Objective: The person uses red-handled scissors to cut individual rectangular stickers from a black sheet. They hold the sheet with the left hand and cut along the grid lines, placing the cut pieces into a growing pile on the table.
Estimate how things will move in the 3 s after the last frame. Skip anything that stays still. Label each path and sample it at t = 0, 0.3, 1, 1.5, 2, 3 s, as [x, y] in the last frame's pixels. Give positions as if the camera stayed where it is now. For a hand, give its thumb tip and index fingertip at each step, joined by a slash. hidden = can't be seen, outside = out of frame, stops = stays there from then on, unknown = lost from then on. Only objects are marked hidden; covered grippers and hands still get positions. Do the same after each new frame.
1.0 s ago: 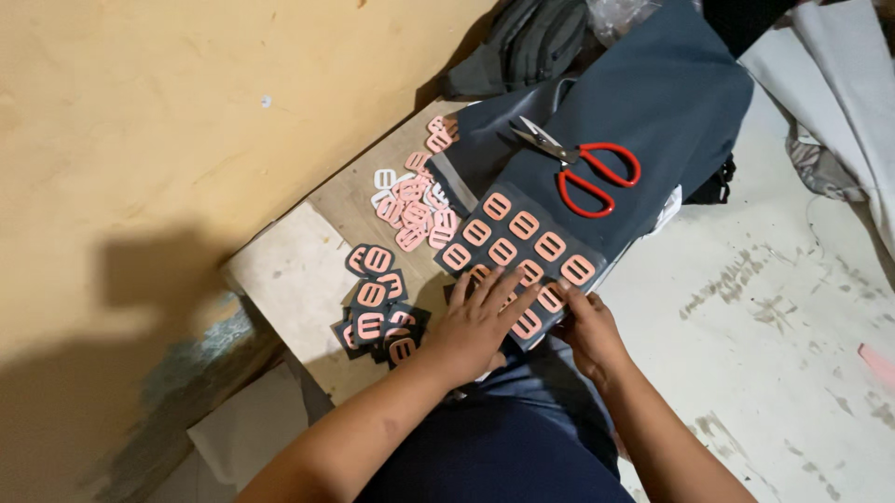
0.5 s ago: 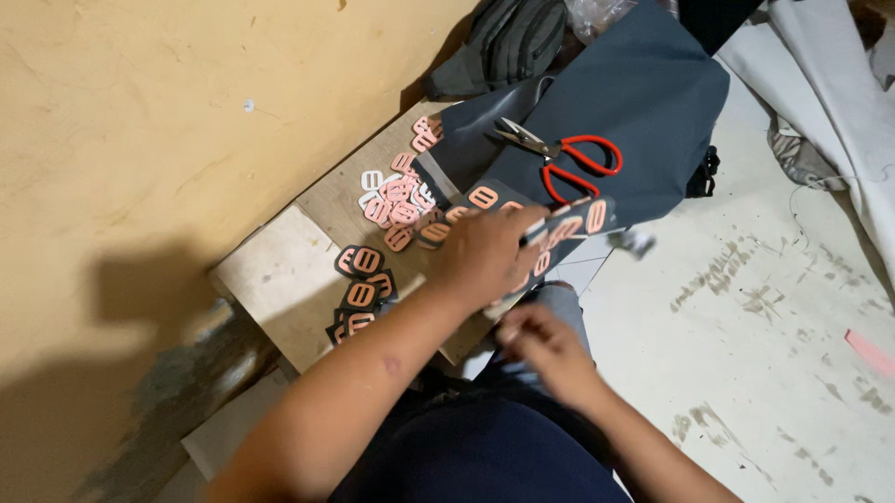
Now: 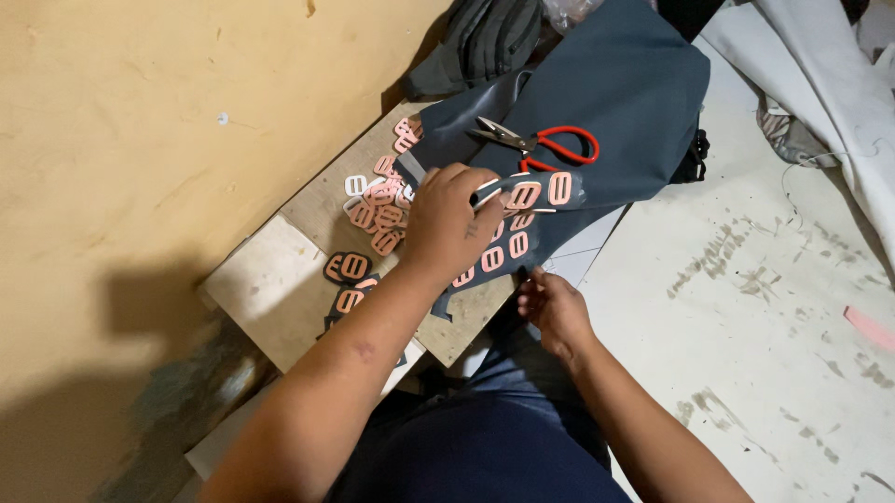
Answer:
dark sheet with rows of pink buckle stickers: [509, 226] [519, 222] [529, 195] [526, 216] [519, 221] [482, 272]
left hand: [500, 197]/[494, 181] [523, 184]/[508, 175] [502, 161]/[489, 154] [514, 174]/[502, 165] [503, 175]/[493, 157] [416, 371]/[415, 339]
right hand: [539, 270]/[529, 276] [459, 332]/[450, 296] [606, 214]/[615, 188] [503, 250]/[509, 232] [526, 262]/[517, 255] [546, 349]/[515, 317]

